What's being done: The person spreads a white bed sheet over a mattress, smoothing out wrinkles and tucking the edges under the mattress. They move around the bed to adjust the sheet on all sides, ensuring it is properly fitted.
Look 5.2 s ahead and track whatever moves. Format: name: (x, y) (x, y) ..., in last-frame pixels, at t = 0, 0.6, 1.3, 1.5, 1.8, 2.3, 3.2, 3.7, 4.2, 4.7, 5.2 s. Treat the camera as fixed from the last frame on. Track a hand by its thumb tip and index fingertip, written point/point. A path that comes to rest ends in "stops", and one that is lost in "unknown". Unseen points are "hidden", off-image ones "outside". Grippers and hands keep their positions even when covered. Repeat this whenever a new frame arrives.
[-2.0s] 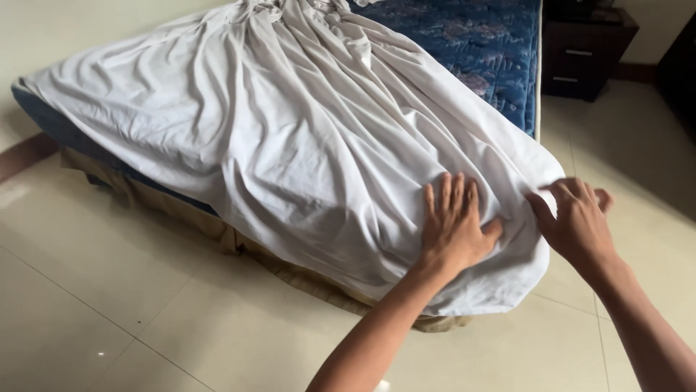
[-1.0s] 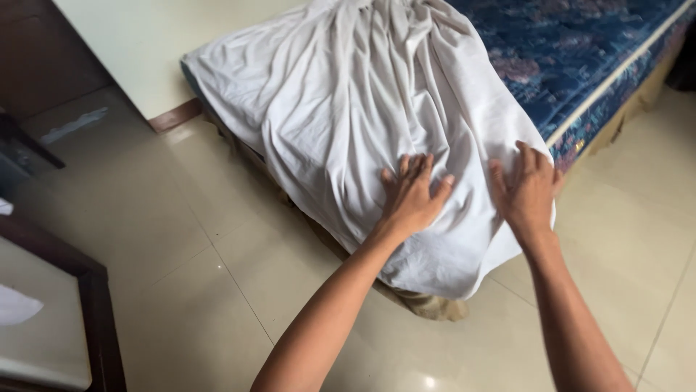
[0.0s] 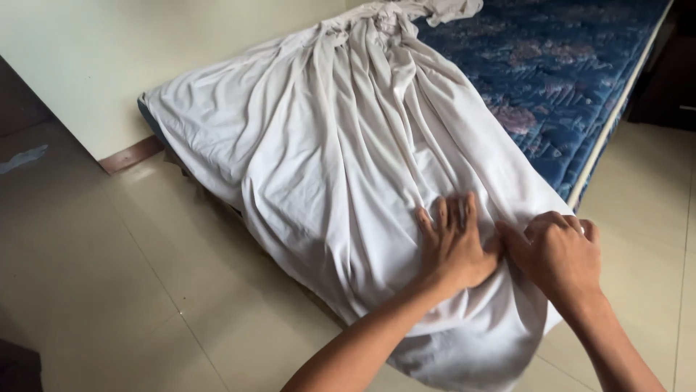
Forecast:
white bed sheet: (364, 169) (368, 175) (393, 155) (401, 149) (407, 140) (422, 141) (422, 145) (448, 141) (469, 129) (500, 128) (476, 139)
left hand: (504, 240)/(465, 187) (514, 206)/(453, 173) (503, 157)/(447, 154) (504, 175)/(462, 170) (477, 188)/(456, 185) (482, 190)/(465, 180) (534, 208)/(522, 195) (547, 205)/(517, 179) (535, 200)/(518, 175) (605, 183)/(544, 144) (539, 169)/(517, 161)
right hand: (511, 226)/(530, 235) (500, 187)/(468, 151) (488, 149)/(467, 119) (482, 157)/(463, 119) (473, 158)/(453, 125) (496, 161)/(487, 149) (535, 202)/(527, 157) (536, 185)/(525, 170) (554, 171)/(539, 156) (580, 155)/(547, 124) (573, 148)/(540, 131)

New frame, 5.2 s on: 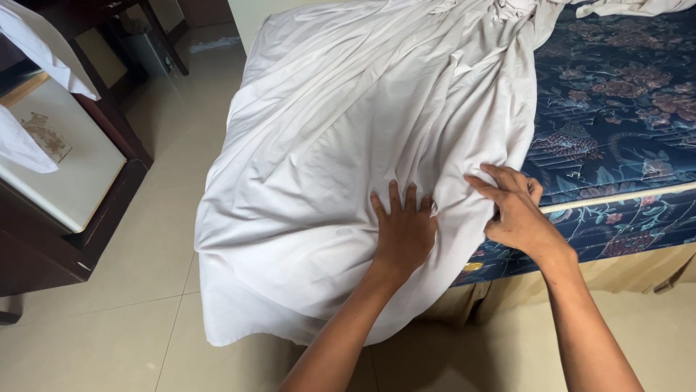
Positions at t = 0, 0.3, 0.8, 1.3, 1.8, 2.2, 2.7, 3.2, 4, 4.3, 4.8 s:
white bed sheet: (375, 147) (368, 152) (384, 154) (383, 135) (374, 146) (355, 151) (360, 151) (372, 147) (353, 155) (347, 153) (340, 147)
left hand: (434, 222)/(424, 200) (447, 224)/(440, 212) (464, 216)/(432, 184) (443, 185)/(435, 172) (460, 191)/(450, 159) (526, 195)/(500, 161) (549, 203)/(532, 174) (484, 168)/(473, 144) (514, 204)/(499, 167) (476, 176)/(461, 156) (431, 172)/(428, 169)
right hand: (502, 228)/(466, 182) (491, 211)/(480, 193) (515, 202)/(502, 170) (483, 166)/(481, 142) (481, 188)/(473, 178) (563, 195)/(565, 183) (565, 173)/(568, 180) (621, 174)/(617, 172) (527, 195)/(535, 179) (516, 181)/(517, 174) (472, 170)/(479, 164)

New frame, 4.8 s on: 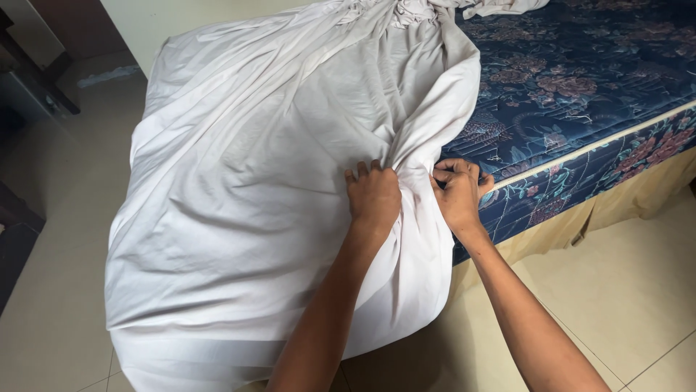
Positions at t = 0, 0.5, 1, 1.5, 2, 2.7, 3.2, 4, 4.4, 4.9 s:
white bed sheet: (294, 169) (311, 176) (327, 175) (334, 173) (328, 171) (338, 152) (336, 149) (363, 148) (360, 161) (378, 163)
left hand: (387, 184)/(384, 182) (410, 182)/(408, 183) (505, 186)/(471, 143) (491, 196)/(468, 167) (531, 223)/(516, 197) (487, 182)/(460, 142) (512, 162)/(491, 139) (561, 151)/(527, 128) (535, 157)/(512, 137) (512, 135)/(497, 129)
right hand: (425, 178)/(430, 173) (541, 149)/(557, 148) (558, 175)/(599, 150) (509, 185)/(518, 169) (521, 193)/(537, 170) (547, 152)/(546, 158) (535, 172)/(549, 173) (590, 161)/(592, 159) (626, 141)/(639, 143) (579, 117)/(602, 103)

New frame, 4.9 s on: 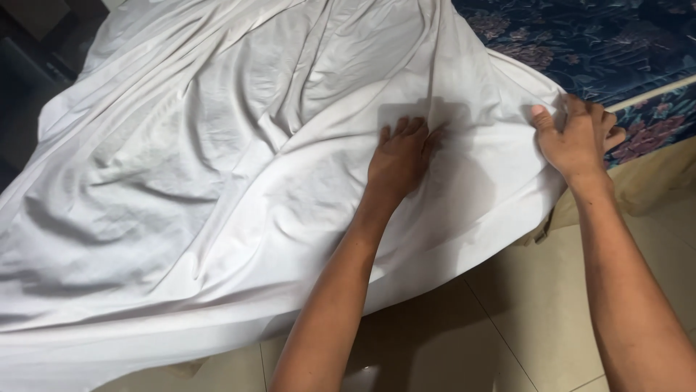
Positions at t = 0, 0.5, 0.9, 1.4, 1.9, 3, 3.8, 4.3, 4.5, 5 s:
white bed sheet: (288, 158) (295, 155) (299, 145) (293, 139) (318, 135) (340, 126) (328, 115) (319, 117) (325, 115) (344, 108)
left hand: (435, 137)/(426, 126) (437, 150)/(425, 132) (448, 139)/(424, 109) (455, 116)/(424, 96) (562, 124)/(520, 109) (601, 103)/(541, 105) (468, 91)/(463, 97) (487, 84)/(448, 87) (504, 97)/(477, 102) (517, 77)/(513, 92)
right hand: (538, 114)/(574, 96) (587, 128)/(584, 127) (547, 115)/(557, 113) (528, 104)/(534, 89) (623, 157)/(643, 143) (604, 133)/(615, 128) (525, 112)/(538, 90) (505, 112)/(511, 85) (515, 97)/(518, 84) (539, 87)/(545, 45)

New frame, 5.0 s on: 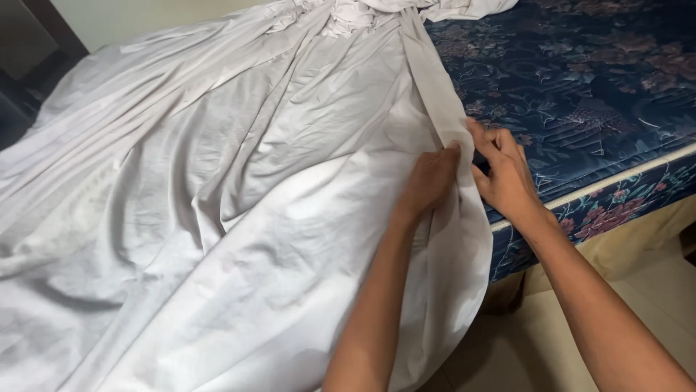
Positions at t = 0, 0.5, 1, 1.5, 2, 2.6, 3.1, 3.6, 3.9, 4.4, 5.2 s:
white bed sheet: (250, 185) (272, 183) (293, 178) (307, 189) (316, 191) (297, 199) (292, 206) (285, 206) (286, 214) (274, 214) (269, 212)
left hand: (447, 150)/(448, 162) (476, 154)/(441, 141) (503, 166)/(488, 146) (509, 166)/(477, 144) (507, 173)/(498, 163) (454, 187)/(450, 170) (488, 171)/(452, 148) (479, 180)/(467, 184) (479, 188)/(474, 198) (508, 195)/(451, 168) (371, 183)/(368, 174)
right hand: (470, 164)/(471, 120) (513, 154)/(497, 134) (571, 152)/(556, 134) (548, 141)/(557, 141) (598, 143)/(602, 150) (550, 172)/(558, 184) (547, 161)/(556, 165) (506, 221)/(502, 227) (504, 188)/(501, 151) (480, 150)/(469, 144) (523, 199)/(524, 177)

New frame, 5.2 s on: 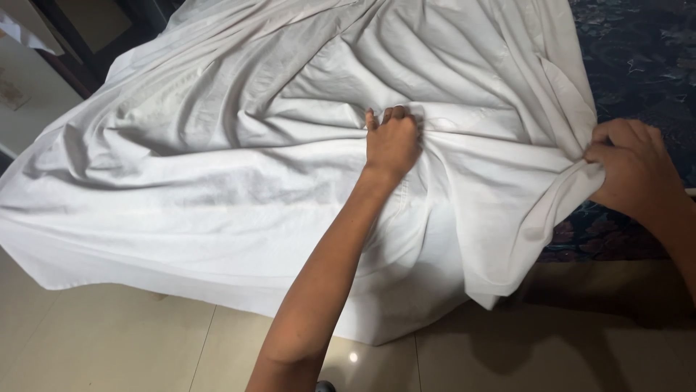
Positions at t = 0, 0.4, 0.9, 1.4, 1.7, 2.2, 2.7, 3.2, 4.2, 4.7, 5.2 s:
white bed sheet: (310, 142) (327, 132) (338, 85) outside outside outside outside outside outside outside outside
left hand: (410, 134)/(411, 125) (511, 126)/(489, 96) (499, 122)/(494, 116) (481, 112)/(472, 115) (570, 72)/(522, 66) (584, 68)/(523, 62) (578, 58)/(533, 54) (573, 75)/(576, 74) (586, 74)/(600, 67) (591, 82)/(603, 78) outside/(665, 50)
right hand: (581, 189)/(590, 164) (570, 161)/(558, 129) (557, 156)/(548, 150) (564, 155)/(535, 133) (576, 127)/(581, 94) (571, 104)/(572, 60) (565, 80)/(555, 48) (584, 52)/(562, 35) (661, 48)/(644, 49) outside outside/(682, 60)

